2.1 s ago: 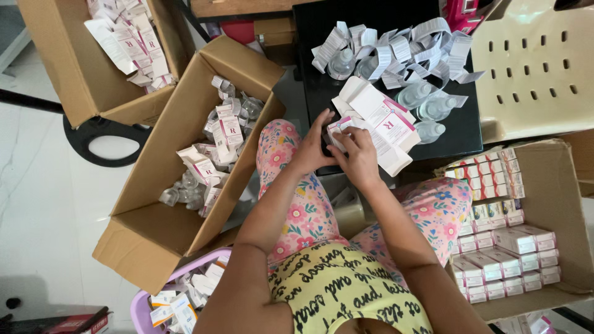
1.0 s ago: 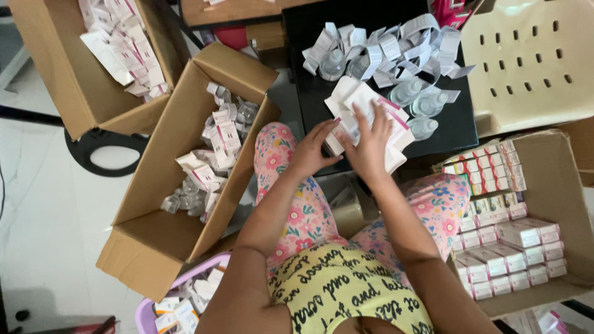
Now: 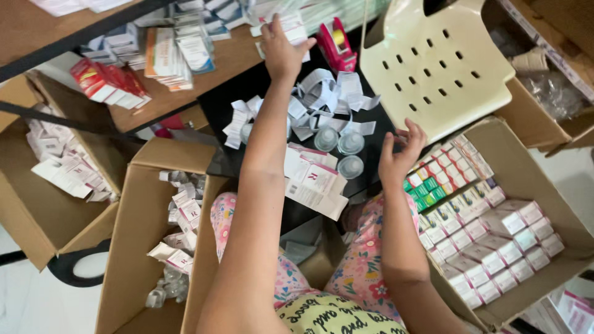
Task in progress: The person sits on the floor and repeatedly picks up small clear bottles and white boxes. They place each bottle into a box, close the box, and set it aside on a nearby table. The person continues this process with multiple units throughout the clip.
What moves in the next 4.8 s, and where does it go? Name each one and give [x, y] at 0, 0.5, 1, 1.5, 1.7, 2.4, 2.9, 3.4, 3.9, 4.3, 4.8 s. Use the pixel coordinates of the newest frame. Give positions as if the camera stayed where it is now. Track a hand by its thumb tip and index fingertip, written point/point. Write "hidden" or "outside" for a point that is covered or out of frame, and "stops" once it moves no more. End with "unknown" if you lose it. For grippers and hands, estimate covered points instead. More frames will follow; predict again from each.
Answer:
white and pink product box: [293, 33] [299, 48] [292, 58] stops
white and pink product box: [314, 183] [314, 183] [314, 183] [314, 183] [314, 183] [314, 183] [298, 173] [297, 169] [291, 171] [292, 174] [288, 175]
white and pink product box: [311, 158] [311, 158] [311, 158] [311, 158] [311, 158] hidden hidden hidden [293, 146] stops
small clear bottle: [350, 167] [350, 167] [350, 167] [350, 167] [350, 167] [350, 167] [350, 167] [348, 157] [342, 157] [354, 158] [373, 148]
white printed paper strip: [350, 86] [350, 86] [350, 86] [344, 93] [321, 97] [307, 169] [319, 171] [330, 172] [340, 173] [336, 164] [358, 145]
left hand: [311, 44]/[274, 18] [300, 34]/[270, 14] [264, 132]/[239, 111] [256, 172]/[244, 160] [270, 175]/[263, 160] [307, 165]/[308, 156] [350, 186]/[333, 154] [350, 170]/[339, 142] [327, 206]/[324, 159] [305, 200]/[305, 159] [314, 196]/[308, 157]
right hand: [390, 134]/[407, 121] [380, 130]/[395, 113] [357, 111]/[361, 103] [349, 88]/[345, 78] [331, 122]/[330, 106] [310, 182]/[311, 165] [369, 141]/[371, 138] [361, 154]/[355, 148] [341, 173]/[346, 146] [354, 170]/[357, 146] [371, 161]/[382, 133]

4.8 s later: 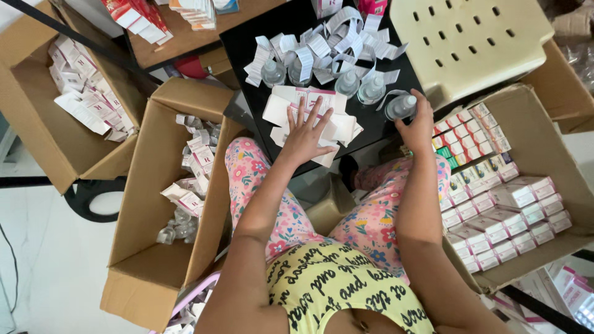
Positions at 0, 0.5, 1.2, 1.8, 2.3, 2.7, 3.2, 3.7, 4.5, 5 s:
white and pink product box: [309, 128] [310, 134] [301, 133] [301, 133] [301, 133] [304, 132] [302, 137] [304, 133] [334, 103] [304, 120]
small clear bottle: [400, 108] [400, 109] [407, 105] [411, 100] [409, 100] [400, 100] [384, 100] stops
white printed paper strip: [387, 97] [390, 100] hidden hidden hidden hidden [365, 113] stops
left hand: [333, 153]/[331, 110] [334, 159]/[328, 112] [392, 108]/[401, 80] [400, 113]/[401, 83] [396, 112]/[394, 90] [336, 140]/[334, 119] [295, 131]/[287, 112] [294, 141]/[279, 133] [310, 148]/[259, 103] [318, 139]/[277, 105]
right hand: [396, 122]/[412, 92] [395, 124]/[414, 93] [396, 129]/[421, 93] [401, 124]/[417, 97] [402, 108]/[421, 92] [383, 106]/[414, 97] [383, 108]/[420, 94] [316, 145]/[324, 140] [333, 137]/[335, 127] [315, 153]/[332, 111]

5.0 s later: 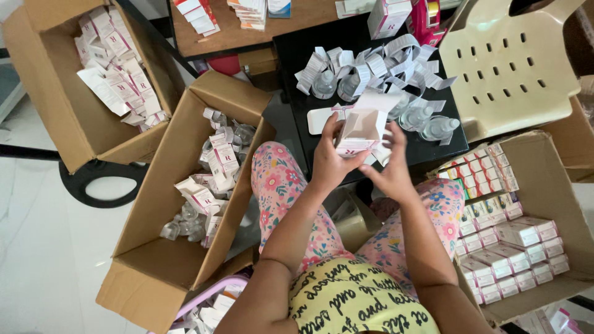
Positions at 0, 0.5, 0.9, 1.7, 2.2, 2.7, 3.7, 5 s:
white and pink product box: [360, 132] [371, 135] [363, 141] [373, 127] [288, 115] [324, 136] [326, 140] [327, 142]
white and pink product box: [329, 119] [329, 119] [329, 119] [329, 119] [347, 119] [352, 110] stops
white printed paper strip: [445, 139] [445, 139] [445, 139] [445, 139] [445, 139] [445, 139] hidden [435, 125]
left hand: [370, 152]/[335, 113] [372, 165]/[356, 132] [372, 161]/[344, 121] [369, 169]/[338, 115] [306, 127]/[267, 114] [338, 149]/[305, 122] [332, 148]/[314, 127] [342, 156]/[311, 132]
right hand: [362, 165]/[387, 127] [406, 116]/[399, 104] [377, 139]/[378, 130] [393, 120]/[378, 110] [344, 153]/[334, 137] [347, 142]/[343, 125] [405, 126]/[417, 108] [430, 132]/[463, 116]

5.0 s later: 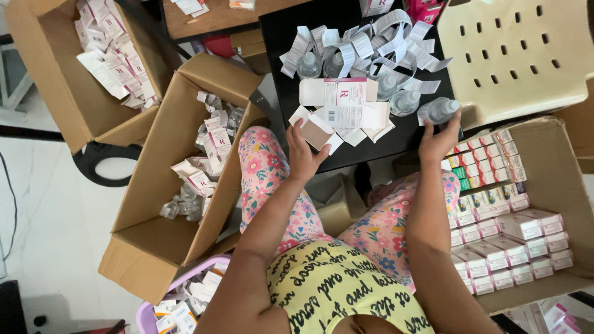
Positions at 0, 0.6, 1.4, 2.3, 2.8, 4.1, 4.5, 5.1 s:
white and pink product box: [315, 131] [308, 137] [317, 129] [323, 131] [325, 134] [329, 130] stops
small clear bottle: [440, 110] [319, 139] [314, 132] [322, 133] [322, 137] stops
white printed paper strip: [424, 114] [303, 147] hidden hidden hidden hidden hidden hidden
left hand: [330, 145]/[299, 120] [329, 145]/[304, 116] [331, 147]/[306, 108] [332, 153]/[313, 110] [335, 155]/[315, 111] stops
right hand: [425, 122]/[460, 106] [319, 156]/[335, 122] [324, 143]/[312, 117] [337, 140]/[316, 125] [330, 137]/[318, 128] [344, 147]/[332, 139] [342, 157]/[327, 150] [340, 162]/[328, 155]

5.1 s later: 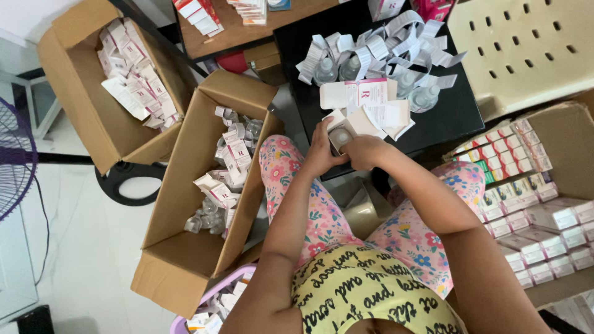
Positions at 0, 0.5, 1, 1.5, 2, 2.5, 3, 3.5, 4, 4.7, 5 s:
white and pink product box: [344, 133] [342, 134] [339, 133] [340, 133] [348, 132] [345, 128] [343, 135] [416, 107] [411, 76] [352, 8] [360, 1]
left hand: [349, 157]/[330, 118] [348, 158]/[329, 118] [346, 158]/[327, 118] [349, 160]/[330, 118] [355, 158]/[331, 114] [339, 136]/[325, 114] [346, 155]/[332, 123] [366, 145]/[342, 107] [399, 113]/[400, 56] [354, 23]/outside [363, 16]/outside
right hand: [357, 162]/[344, 157] [355, 163]/[346, 157] [351, 158]/[341, 143] [346, 153]/[336, 140] [370, 125]/[377, 113] [352, 128]/[357, 120] [336, 152]/[339, 142] [421, 120]/[434, 108] [416, 96]/[425, 76] [442, 91]/[452, 72] [443, 93]/[454, 75]

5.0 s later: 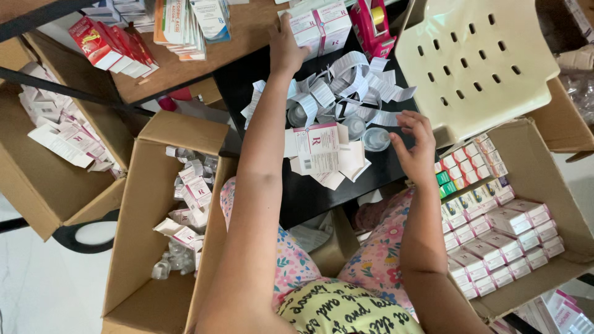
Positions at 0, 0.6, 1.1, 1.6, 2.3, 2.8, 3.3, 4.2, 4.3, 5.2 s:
white and pink product box: [304, 32] [296, 45] stops
white and pink product box: [316, 147] [316, 147] [311, 139] [319, 145] [294, 160] [292, 174] [298, 188] [297, 184] [295, 184] [296, 179]
left hand: [310, 48]/[289, 13] [295, 105]/[274, 87] [301, 157]/[285, 144] [299, 164]/[277, 143] [311, 179]/[269, 151] [315, 178]/[281, 153] [320, 188]/[290, 160] [325, 187]/[285, 155] [322, 185]/[281, 152] [319, 186]/[279, 149]
right hand: [391, 136]/[399, 118] [386, 139]/[389, 131] [332, 149]/[342, 138] [348, 152]/[347, 152] [334, 156]/[333, 151] [313, 172]/[322, 151] [305, 178]/[311, 169] [307, 178]/[307, 173] [300, 180]/[301, 173] [313, 173]/[313, 167]

